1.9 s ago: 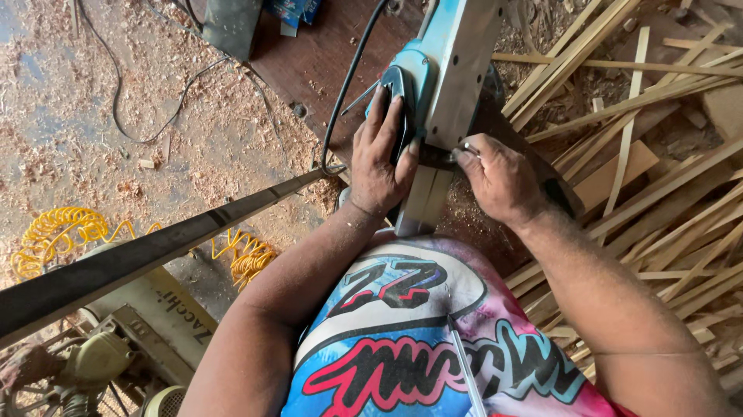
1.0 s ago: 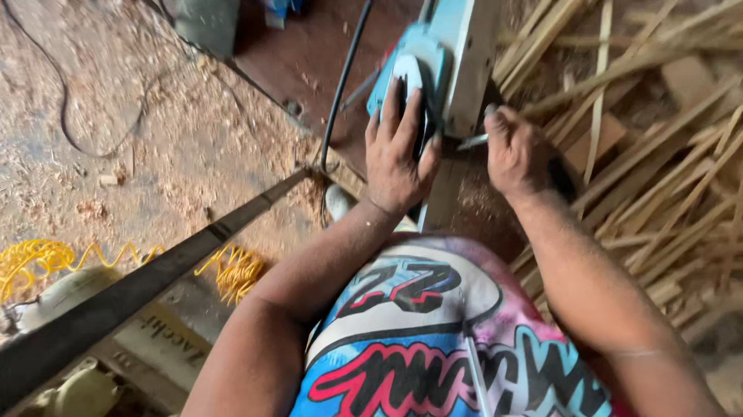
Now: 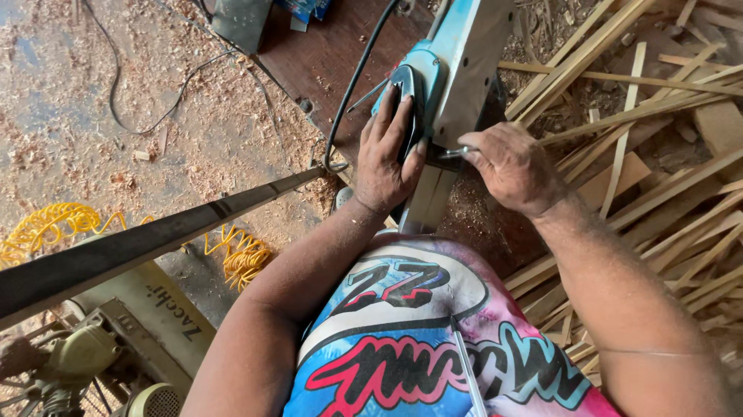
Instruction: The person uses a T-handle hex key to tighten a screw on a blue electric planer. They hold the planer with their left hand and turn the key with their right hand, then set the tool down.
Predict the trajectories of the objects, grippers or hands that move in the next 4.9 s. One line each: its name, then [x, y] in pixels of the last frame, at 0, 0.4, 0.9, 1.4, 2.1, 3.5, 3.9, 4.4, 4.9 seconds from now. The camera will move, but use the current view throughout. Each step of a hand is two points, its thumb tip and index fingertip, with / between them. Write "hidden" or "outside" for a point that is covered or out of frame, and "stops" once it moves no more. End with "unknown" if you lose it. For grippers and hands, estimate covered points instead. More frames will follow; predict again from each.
blue electric planer: [443, 100] [438, 100] [431, 90] [442, 96] [456, 95] [447, 92] [449, 94] stops
metal T-handle hex key: [461, 151] [453, 148] [460, 148] [498, 147] [507, 168] [477, 149] [480, 150] [455, 147] [456, 151]
left hand: [421, 144]/[406, 95] [415, 143]/[400, 94] [419, 149]/[402, 96] [427, 127]/[399, 89] [435, 124]/[405, 81] [422, 137]/[404, 87] stops
right hand: [461, 155]/[464, 146] [464, 134]/[463, 146] [468, 131]/[478, 141] [524, 137]/[498, 144] [512, 167]/[509, 164] [490, 144]/[494, 154] [474, 149]/[485, 151] [457, 147]/[455, 141] [457, 165]/[451, 144]

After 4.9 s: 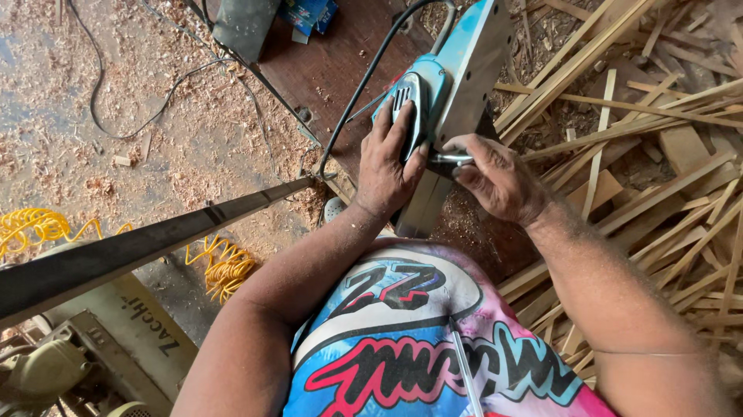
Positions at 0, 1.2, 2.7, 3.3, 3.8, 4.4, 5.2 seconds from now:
metal T-handle hex key: [457, 159] [476, 160] [475, 155] [475, 173] [474, 166] [465, 160] [463, 162]
right hand: [460, 173]/[451, 153] [478, 160]/[477, 156] [479, 146]/[475, 156] [481, 167]/[465, 160] [480, 183]/[472, 166] [477, 164]/[462, 154] [477, 142]/[474, 159]

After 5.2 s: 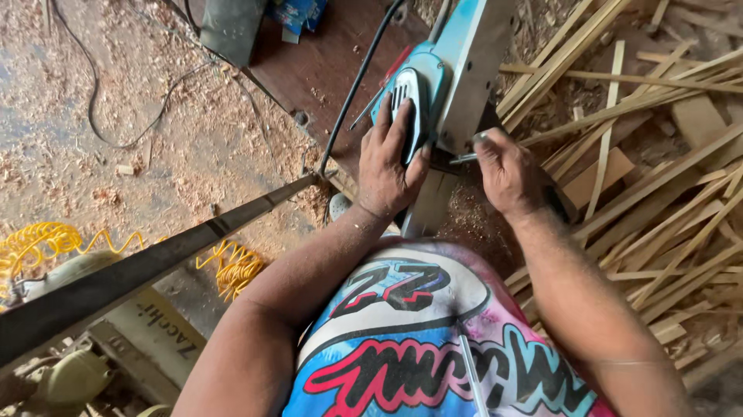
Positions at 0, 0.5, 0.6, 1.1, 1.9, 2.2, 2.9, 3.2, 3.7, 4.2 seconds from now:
blue electric planer: [445, 104] [447, 107] [446, 108] [447, 104] [450, 107] [453, 108] [463, 109] [462, 101] [463, 100] [456, 102]
metal T-handle hex key: [469, 156] [467, 157] [469, 168] [469, 153] [478, 159] [474, 165] [484, 165] [485, 160] [485, 155] [476, 166]
right hand: [483, 136]/[481, 152] [468, 156]/[467, 154] [467, 165]/[462, 160] [476, 163]/[471, 153] [483, 158]/[480, 155] [477, 163]/[471, 161] [489, 175]/[483, 154] [486, 180]/[484, 151] [491, 158]/[489, 143] [485, 166]/[482, 159]

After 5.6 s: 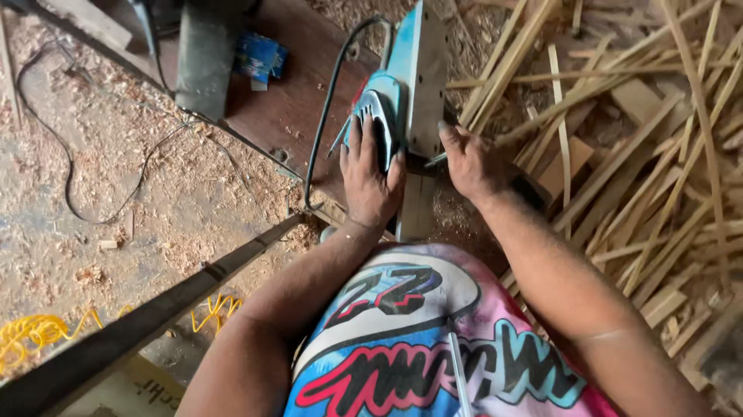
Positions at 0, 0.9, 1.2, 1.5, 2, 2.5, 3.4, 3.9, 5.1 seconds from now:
blue electric planer: [404, 118] [418, 107] [418, 107] [404, 108] [400, 115] [407, 112] [397, 111] [400, 121] [415, 111]
metal T-handle hex key: [439, 158] [452, 153] [450, 155] [444, 154] [452, 154] [428, 148] [415, 146] [454, 138] [453, 170]
right hand: [446, 128]/[452, 134] [455, 149]/[459, 155] [461, 137]/[461, 150] [453, 132]/[459, 151] [458, 151]/[455, 151] [432, 147]/[428, 142] [426, 130]/[422, 139] [458, 145]/[450, 139] [448, 182]/[454, 163]

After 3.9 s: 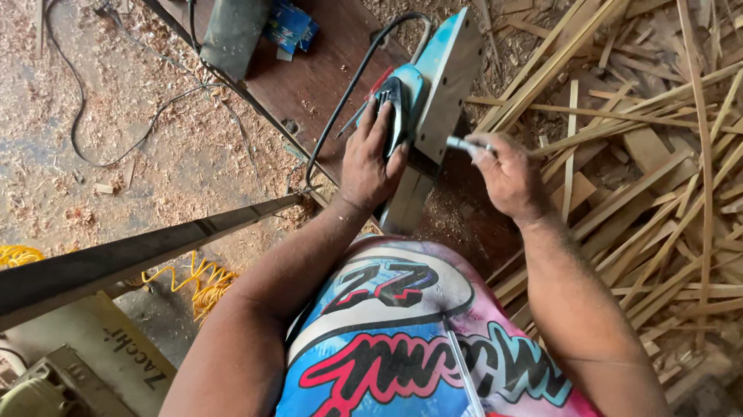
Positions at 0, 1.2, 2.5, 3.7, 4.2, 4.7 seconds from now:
blue electric planer: [420, 118] [437, 111] [428, 110] [413, 115] [415, 115] [421, 112]
metal T-handle hex key: [469, 145] [463, 176] [452, 165] [450, 161] [443, 154] [433, 160]
right hand: [472, 152]/[466, 145] [456, 187]/[464, 170] [460, 165]/[455, 163] [466, 139]/[462, 162] [450, 149]/[450, 149] [436, 158]/[435, 153]

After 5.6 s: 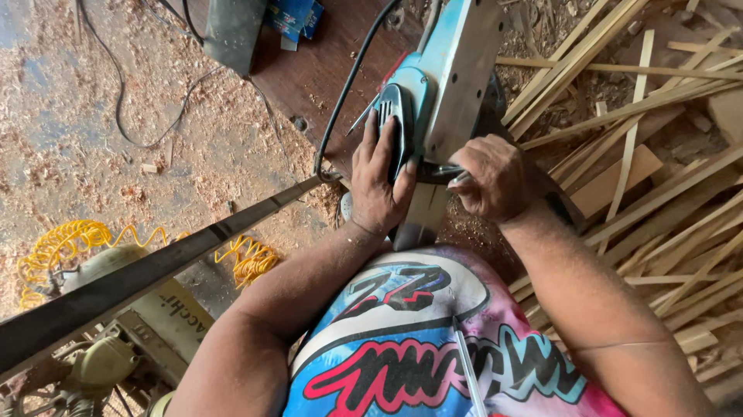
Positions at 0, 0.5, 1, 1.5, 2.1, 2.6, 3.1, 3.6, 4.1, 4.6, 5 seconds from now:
blue electric planer: [434, 116] [435, 118] [430, 119] [429, 118] [433, 115] [435, 116] [440, 117] [452, 117] [450, 111] [438, 120] [429, 117]
metal T-handle hex key: [455, 175] [459, 165] [467, 153] [483, 171] [477, 171] [478, 178] [482, 185] [492, 181] [492, 177] [476, 178] [470, 176]
right hand: [450, 184]/[462, 167] [456, 180]/[473, 148] [474, 140]/[473, 148] [489, 174]/[486, 165] [483, 175]/[481, 164] [494, 186]/[481, 178] [481, 206]/[478, 178] [500, 194]/[489, 177] [498, 193]/[493, 173] [485, 179]/[479, 177] [479, 174]/[475, 172]

